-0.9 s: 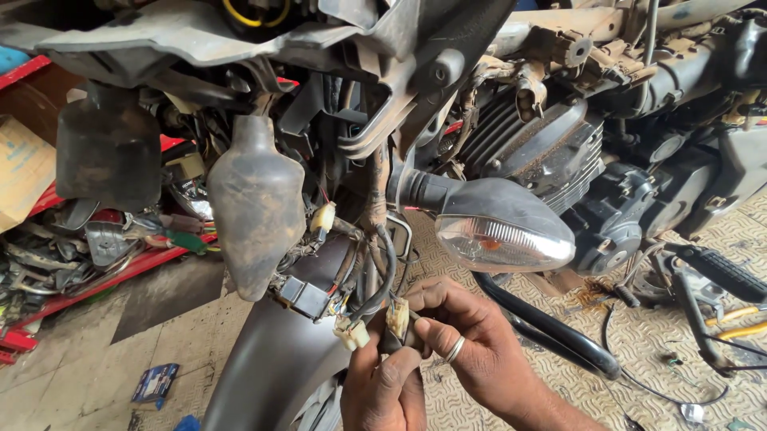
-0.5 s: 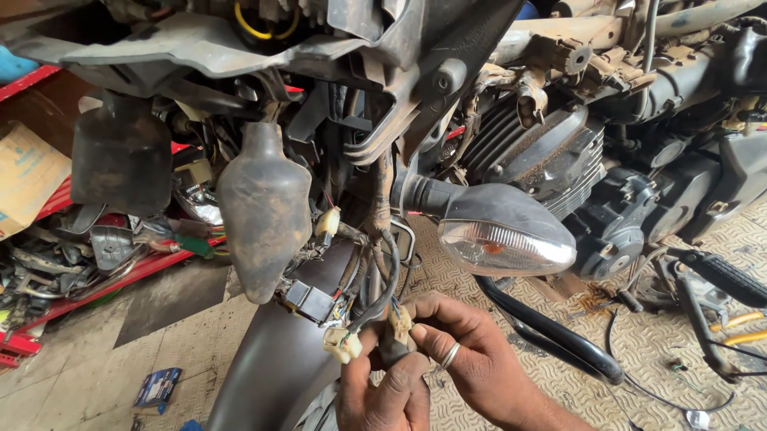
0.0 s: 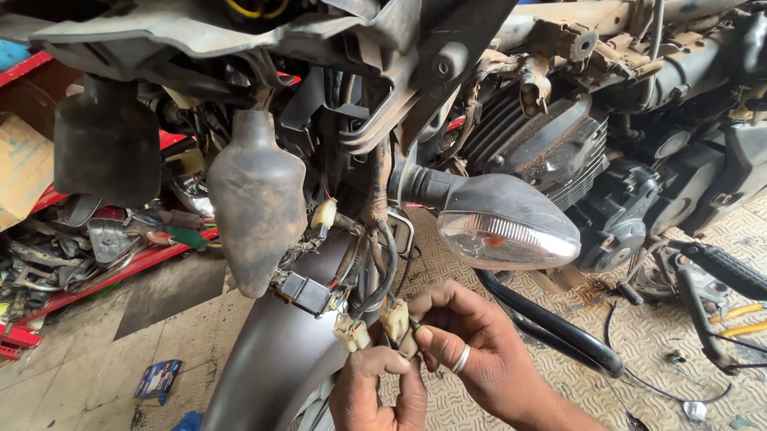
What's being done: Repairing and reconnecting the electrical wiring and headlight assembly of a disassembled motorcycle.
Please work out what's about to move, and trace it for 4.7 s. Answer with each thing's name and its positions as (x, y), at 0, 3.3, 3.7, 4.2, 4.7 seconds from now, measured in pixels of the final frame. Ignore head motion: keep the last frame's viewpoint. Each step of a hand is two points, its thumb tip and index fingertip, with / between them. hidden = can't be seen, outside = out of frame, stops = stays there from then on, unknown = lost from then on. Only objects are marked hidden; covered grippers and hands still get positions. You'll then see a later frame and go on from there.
cream wiring connector with black relay: (395, 321) (418, 296) (402, 261) (409, 264) (407, 268)
small dark rubber relay sleeve: (405, 346) (422, 327) (423, 346) (413, 398) (413, 398)
right hand: (425, 333)/(412, 314) (442, 346)/(443, 338) (449, 369)/(443, 371) (414, 322)/(416, 283) (412, 310)/(393, 280)

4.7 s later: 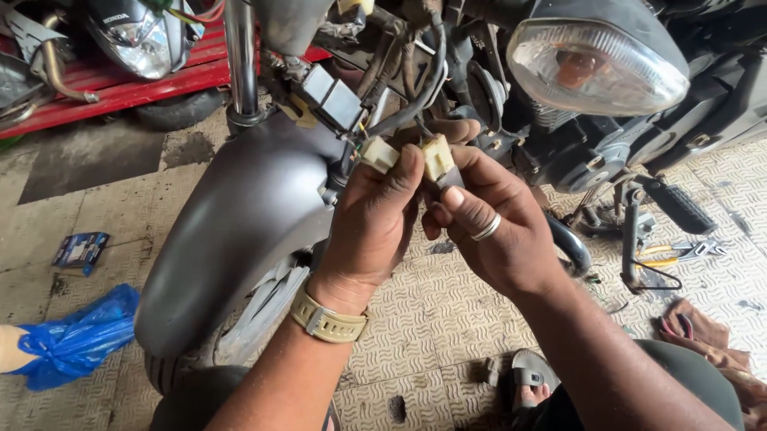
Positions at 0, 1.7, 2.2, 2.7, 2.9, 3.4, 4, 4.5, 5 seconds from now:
cream wiring connector with black relay: (439, 160) hidden (364, 208) (390, 249) (389, 206) (391, 211) (388, 210) (398, 223) (405, 229)

